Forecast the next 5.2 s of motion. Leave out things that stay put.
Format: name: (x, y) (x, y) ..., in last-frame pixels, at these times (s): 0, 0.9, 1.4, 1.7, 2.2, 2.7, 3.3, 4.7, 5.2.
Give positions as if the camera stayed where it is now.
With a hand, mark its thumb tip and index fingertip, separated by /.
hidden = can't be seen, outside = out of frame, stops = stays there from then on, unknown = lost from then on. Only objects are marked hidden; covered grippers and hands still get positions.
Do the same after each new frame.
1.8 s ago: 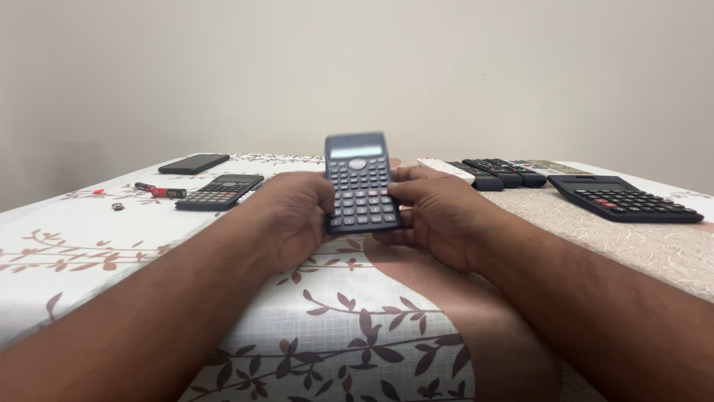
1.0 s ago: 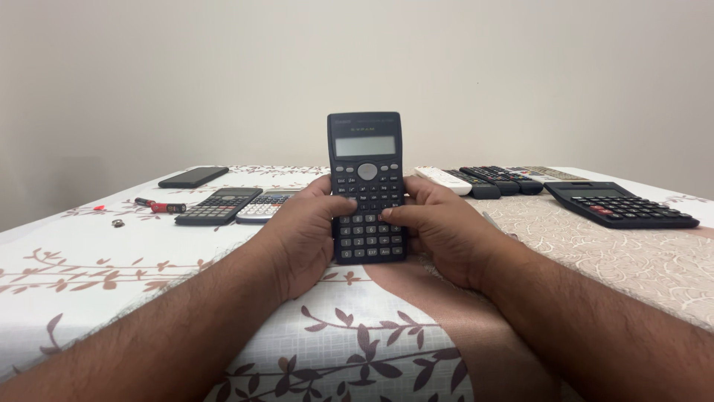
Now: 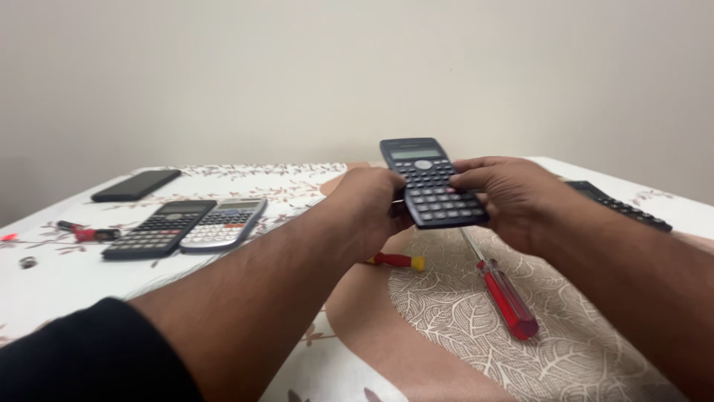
dark navy scientific calculator: (430, 181) (508, 163) (526, 169) (529, 174) (529, 202) (528, 240) stops
silver calculator with blue back: (225, 224) (225, 224) (225, 224) (225, 224) (262, 193) (308, 233) (351, 204) (357, 190) (359, 195)
left hand: (397, 179)/(409, 182) (485, 159)/(470, 164) (511, 157)/(493, 154) (479, 119)/(468, 134) (272, 171)/(257, 165) (333, 237)/(300, 220) (342, 193)/(344, 186) (341, 176)/(346, 150) (344, 180)/(345, 153)
right hand: (455, 177)/(448, 175) (521, 172)/(537, 155) (516, 191)/(522, 160) (534, 166)/(549, 127) (389, 164)/(390, 139) (400, 243)/(358, 235) (363, 211)/(355, 198) (389, 170)/(361, 184) (385, 176)/(366, 193)

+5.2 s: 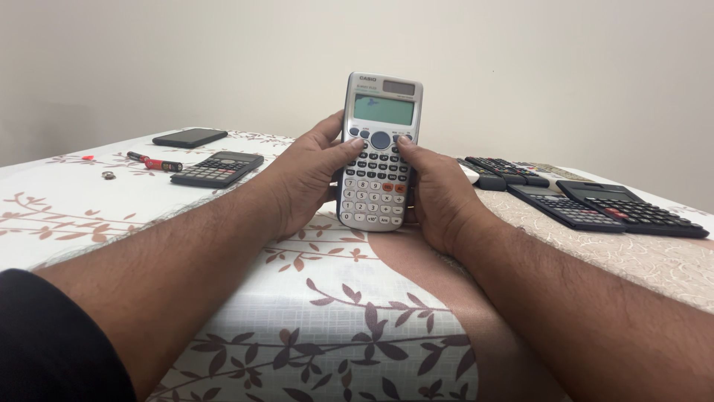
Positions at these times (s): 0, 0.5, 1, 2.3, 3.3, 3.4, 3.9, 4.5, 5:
silver calculator with blue back: (379, 153) (378, 157) (334, 143) (361, 174) (361, 177) (362, 177) (363, 179) (368, 196) (375, 228)
small red and yellow screwdriver: hidden hidden hidden (406, 124) (395, 123) (396, 122) (377, 122) (378, 121) (389, 159)
left hand: (362, 137)/(363, 111) (360, 144)/(361, 125) (348, 123)/(362, 140) (350, 169)/(358, 164) (353, 173)/(359, 168) (353, 174)/(361, 168) (354, 177)/(357, 166) (355, 187)/(367, 182) (373, 232)/(363, 203)
right hand: (404, 138)/(381, 157) (391, 161)/(377, 157) (342, 179)/(346, 135) (414, 119)/(428, 96) (396, 120)/(406, 103) (397, 120)/(407, 103) (373, 104)/(392, 108) (373, 106)/(385, 99) (366, 141)/(387, 142)

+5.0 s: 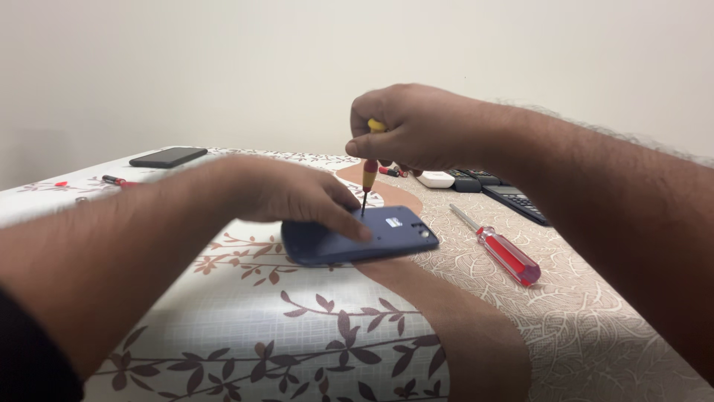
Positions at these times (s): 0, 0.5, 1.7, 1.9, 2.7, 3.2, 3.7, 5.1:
silver calculator with blue back: (359, 236) (375, 244) (370, 249) stops
small red and yellow screwdriver: (370, 166) (378, 164) (384, 165) (389, 167) (387, 168) (392, 169) (390, 167) (411, 139)
left hand: (358, 240)/(348, 211) (364, 262)/(361, 222) (369, 239)/(366, 224) (368, 241)/(366, 224) (368, 243)/(369, 228) (369, 241)/(370, 225) (369, 241)/(365, 225) (367, 230)/(372, 228)
right hand: (346, 150)/(367, 150) (357, 150)/(367, 150) (384, 156)/(358, 143) (374, 148)/(382, 145) (380, 153)/(365, 138) (378, 157)/(385, 134) (381, 164)/(375, 139) (413, 140)/(395, 120)

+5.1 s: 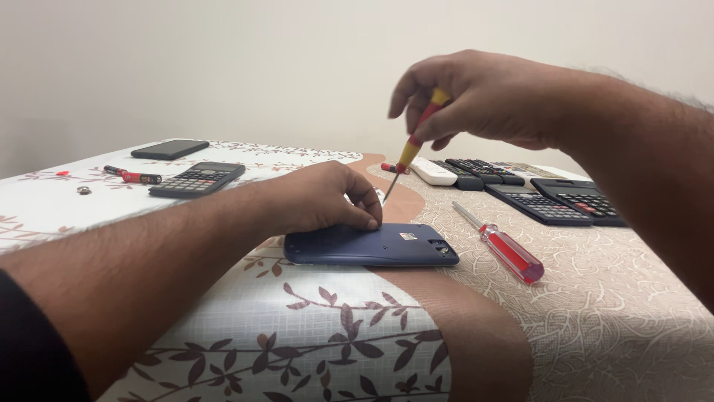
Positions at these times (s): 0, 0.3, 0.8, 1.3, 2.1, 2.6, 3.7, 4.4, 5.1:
silver calculator with blue back: (371, 245) (371, 245) (372, 245) (367, 207) (374, 210) (378, 211) (401, 239) stops
small red and yellow screwdriver: (417, 137) (434, 161) (444, 156) (381, 146) (395, 116) (359, 137) (348, 158) stops
left hand: (372, 227)/(377, 226) (368, 224)/(369, 223) (330, 278)/(322, 221) (341, 210)/(334, 186) (327, 201)/(327, 192) (329, 200)/(331, 193) (344, 238)/(335, 198) (330, 230)/(327, 186) (335, 230)/(336, 222)
right hand: (420, 139)/(402, 119) (436, 156)/(427, 143) (454, 148)/(450, 138) (388, 146)/(389, 136) (401, 98)/(404, 94) (363, 121)/(371, 117) (336, 143)/(344, 137) (334, 140)/(343, 140) (340, 155)/(333, 145)

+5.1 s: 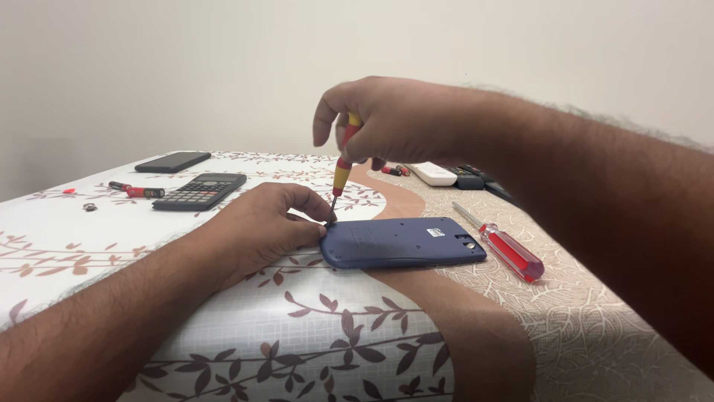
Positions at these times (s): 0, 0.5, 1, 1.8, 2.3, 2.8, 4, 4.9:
silver calculator with blue back: (402, 242) (404, 241) (403, 246) (402, 240) (383, 188) (385, 207) (411, 157) (361, 171)
small red and yellow screwdriver: (345, 163) (347, 162) (366, 120) (446, 212) (427, 140) (422, 165) hidden (394, 187)
left hand: (330, 234)/(331, 226) (330, 230)/(326, 227) (331, 228)/(324, 230) (328, 219)/(316, 224) (337, 193)/(338, 170) (337, 215)/(337, 202) (421, 213)/(383, 155) (356, 127)/(384, 185)
right hand: (331, 159)/(324, 148) (334, 144)/(342, 141) (366, 108)/(360, 108) (435, 249)/(425, 214) (424, 192)/(426, 173) (424, 219)/(427, 207) (423, 105)/(410, 98) (376, 210)/(377, 154)

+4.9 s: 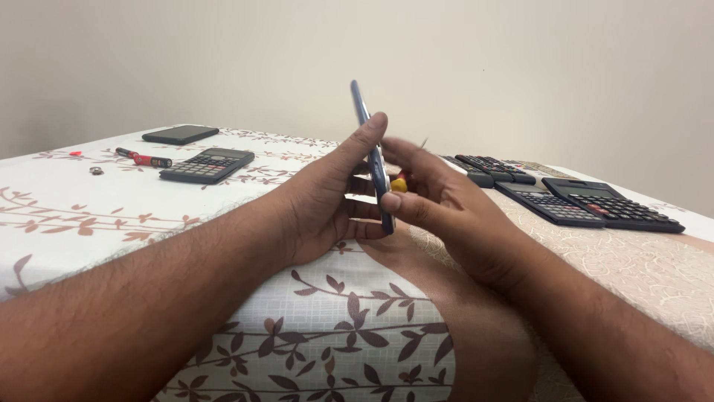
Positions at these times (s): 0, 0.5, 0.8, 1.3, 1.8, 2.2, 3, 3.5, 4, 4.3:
silver calculator with blue back: (374, 159) (372, 160) (376, 161) (381, 151) (396, 141) (411, 150) (352, 118) (390, 149) (359, 155) (364, 157)
small red and yellow screwdriver: (405, 178) (409, 191) (412, 192) (419, 176) (419, 177) (420, 175) (421, 169) (446, 189) (489, 137) (447, 90)
left hand: (372, 114)/(394, 176) (393, 138)/(398, 193) (398, 142)/(399, 194) (405, 153)/(392, 180) (398, 122)/(382, 93) (437, 134)/(401, 78) (314, 58)/(321, 90) (337, 135)/(347, 122) (315, 119)/(326, 114) (333, 127)/(337, 108)
right hand: (386, 199)/(389, 144) (403, 203)/(381, 158) (410, 205)/(386, 169) (418, 191)/(391, 160) (378, 236)/(408, 131) (384, 225)/(403, 147) (396, 193)/(393, 157) (446, 155)/(446, 159) (498, 126)/(514, 118) (476, 82)/(473, 75)

